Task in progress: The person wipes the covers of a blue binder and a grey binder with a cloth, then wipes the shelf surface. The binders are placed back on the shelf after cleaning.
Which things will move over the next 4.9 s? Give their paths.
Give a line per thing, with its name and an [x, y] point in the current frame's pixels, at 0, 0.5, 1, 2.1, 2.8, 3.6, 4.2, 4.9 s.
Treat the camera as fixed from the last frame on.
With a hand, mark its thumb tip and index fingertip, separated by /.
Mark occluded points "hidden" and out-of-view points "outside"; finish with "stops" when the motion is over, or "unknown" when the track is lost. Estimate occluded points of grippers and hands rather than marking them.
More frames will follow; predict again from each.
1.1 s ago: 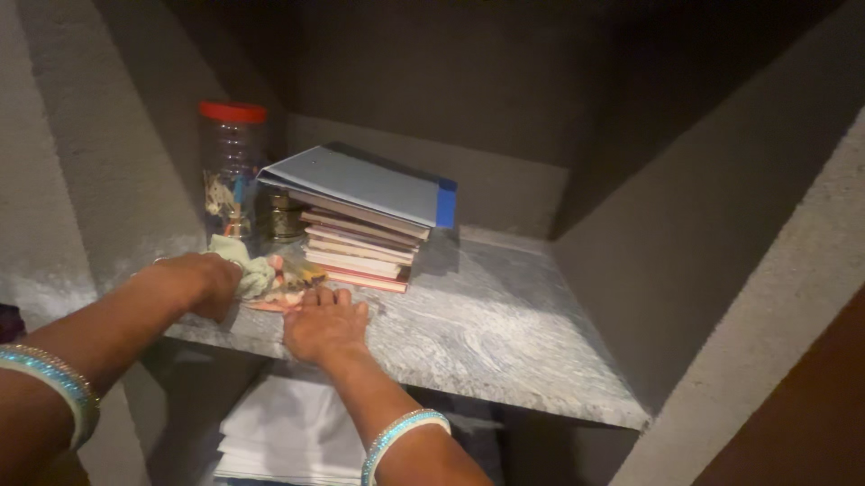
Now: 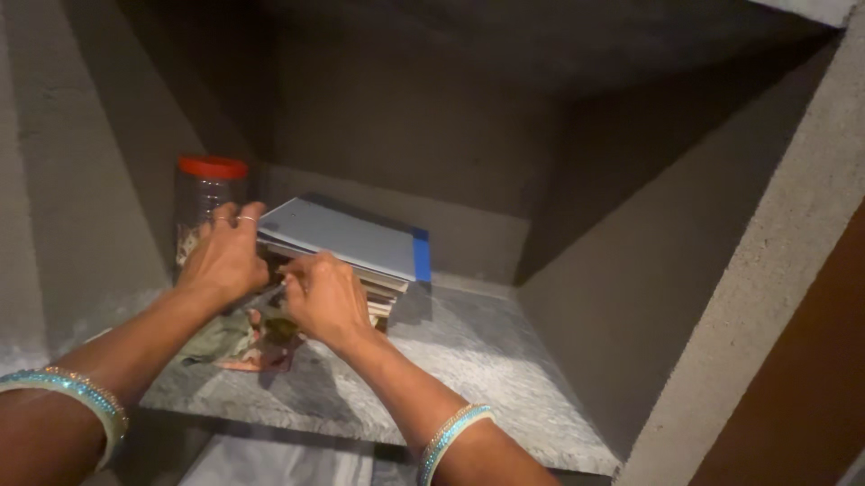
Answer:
grey binder: [341, 235] [346, 237] [366, 249] [422, 279] [551, 330] [522, 377] [525, 355] [534, 349]
left hand: [255, 264]/[256, 207] [274, 209]/[261, 221] [315, 242]/[309, 250] [372, 285]/[372, 275] [491, 323]/[487, 317] [463, 363]/[452, 373] [461, 345]/[441, 342] [473, 396]/[456, 359]
right hand: [291, 280]/[288, 269] [330, 283]/[323, 241] [369, 293]/[356, 255] [461, 367]/[436, 294] [620, 422]/[593, 346] [570, 453]/[541, 397] [499, 419]/[477, 385] [495, 395]/[488, 378]

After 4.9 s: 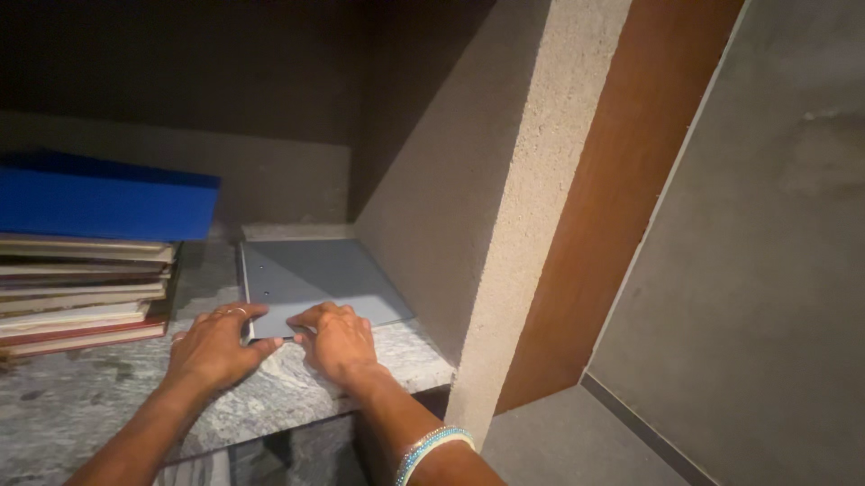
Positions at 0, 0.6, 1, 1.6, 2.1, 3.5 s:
grey binder: [318, 281] [305, 272] [284, 278] stops
stack of books topped by a blue binder: [92, 240] [92, 240] [92, 240] [92, 240] [50, 239] [169, 244]
left hand: [280, 346]/[257, 313] [259, 342]/[241, 313] [178, 310]/[170, 305] [102, 309]/[43, 257] [144, 319]/[70, 254] [127, 326]/[110, 285]
right hand: [299, 338]/[291, 322] [287, 328]/[280, 314] [270, 324]/[254, 307] [161, 317]/[158, 305] [173, 289]/[173, 269] [269, 295]/[255, 300]

